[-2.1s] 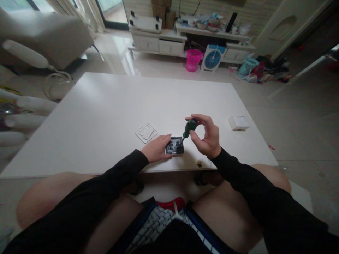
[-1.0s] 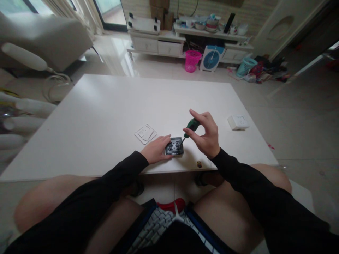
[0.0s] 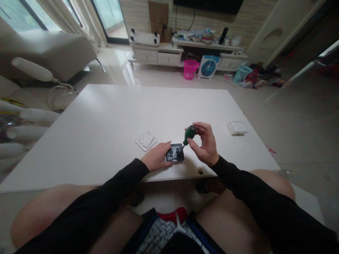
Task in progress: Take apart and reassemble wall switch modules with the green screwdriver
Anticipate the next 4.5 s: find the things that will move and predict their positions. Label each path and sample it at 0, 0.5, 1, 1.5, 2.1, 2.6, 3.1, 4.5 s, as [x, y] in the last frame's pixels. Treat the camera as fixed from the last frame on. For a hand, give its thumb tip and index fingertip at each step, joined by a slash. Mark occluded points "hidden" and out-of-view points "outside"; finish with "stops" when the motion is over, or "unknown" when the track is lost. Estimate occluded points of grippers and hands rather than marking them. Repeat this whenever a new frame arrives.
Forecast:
green screwdriver: [188, 136] [188, 136] [187, 136] [185, 137] [189, 139] [189, 134] [195, 131] [181, 156]
right hand: [187, 139]/[192, 125] [184, 141]/[190, 122] [184, 141]/[189, 124] [185, 142]/[188, 126] [179, 144]/[182, 135] [181, 141]/[185, 131] [190, 139]/[191, 125] [183, 157]/[182, 154]

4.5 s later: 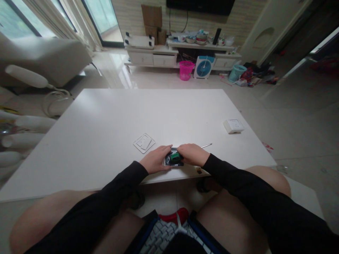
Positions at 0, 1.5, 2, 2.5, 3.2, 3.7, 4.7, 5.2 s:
green screwdriver: [179, 157] [179, 163] hidden hidden [171, 176] [170, 176] [185, 147] [178, 151]
black-faced wall switch module: [174, 158] [174, 159] [175, 157] [176, 159] [174, 162] [174, 160] [174, 150] [172, 150]
left hand: [170, 168]/[173, 155] [170, 170]/[175, 154] [173, 174]/[178, 150] [174, 171]/[180, 152] [170, 174]/[181, 154] [171, 173]/[180, 152] [173, 158]/[169, 141] [163, 148]/[165, 149]

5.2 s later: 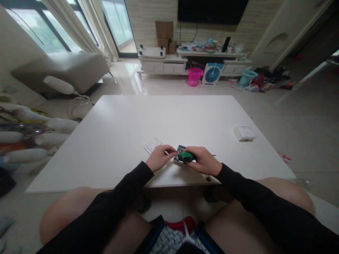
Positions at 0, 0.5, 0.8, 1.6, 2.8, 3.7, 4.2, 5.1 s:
green screwdriver: [189, 157] [199, 150] [224, 133] [203, 139] [194, 144] [192, 147] stops
black-faced wall switch module: [182, 155] [184, 156] [184, 156] [185, 158] [190, 162] stops
small metal screw: [175, 152] [150, 141] [154, 145] stops
left hand: [173, 153]/[174, 154] [151, 142]/[151, 141] [169, 158]/[171, 145] [178, 165]/[183, 144] [187, 172]/[186, 153] stops
right hand: [188, 161]/[186, 159] [200, 154]/[198, 153] [213, 132]/[212, 134] [198, 140]/[203, 132] [192, 149]/[192, 145] [191, 149]/[190, 149] [188, 149]/[188, 147] [188, 147]/[187, 144]

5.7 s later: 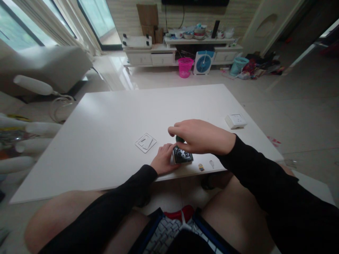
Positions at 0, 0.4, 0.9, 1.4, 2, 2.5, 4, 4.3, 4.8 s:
right hand: [177, 142]/[175, 140] [175, 141]/[175, 138] [176, 140]/[175, 138] [173, 139]/[174, 135] [177, 142]/[173, 138] [177, 143]/[174, 142] [171, 137]/[172, 135] [172, 142]/[171, 140] [171, 137]/[171, 135]

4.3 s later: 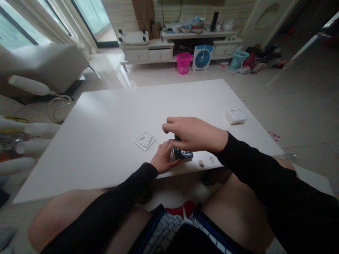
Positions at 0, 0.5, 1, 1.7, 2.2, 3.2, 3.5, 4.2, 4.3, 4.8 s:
green screwdriver: [176, 138] hidden hidden [176, 136] [176, 138] [175, 134] [174, 133] [223, 116] [223, 116] [213, 118]
left hand: [180, 160]/[178, 143] [180, 160]/[178, 142] [181, 160]/[178, 143] [180, 160]/[178, 143] [180, 159]/[178, 144] [180, 159]/[178, 142] [180, 160]/[178, 143] [176, 152]/[176, 152] [176, 152]/[176, 152] [173, 149]/[175, 151]
right hand: [171, 139]/[170, 137] [170, 134]/[170, 133] [171, 134]/[170, 133] [170, 137]/[169, 135] [171, 140]/[168, 136] [169, 134]/[169, 132] [175, 137]/[168, 134] [221, 113]/[225, 106] [221, 115]/[224, 108] [212, 114]/[218, 107]

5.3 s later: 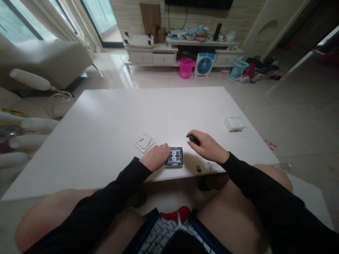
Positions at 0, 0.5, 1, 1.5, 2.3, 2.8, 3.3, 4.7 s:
green screwdriver: [195, 140] [183, 155] [178, 160] [177, 166] [178, 162] [181, 158] [182, 159] [185, 156]
black-faced wall switch module: [174, 157] [174, 157] [172, 158] [165, 161] [163, 162] [161, 161] [161, 161] [171, 158]
small metal screw: hidden hidden hidden hidden hidden [139, 134] [143, 138] [142, 140]
left hand: [163, 153]/[167, 155] [167, 155]/[167, 155] [165, 151]/[164, 153] [163, 151]/[163, 151] [162, 149]/[162, 148] [135, 134]/[135, 136] [141, 138]/[140, 139] [167, 167]/[167, 154]
right hand: [189, 142]/[187, 140] [182, 167]/[176, 152] [173, 170]/[176, 155] [179, 171]/[173, 165] [177, 163]/[171, 157] [178, 160]/[173, 154] [179, 161]/[173, 155] [181, 158]/[180, 155]

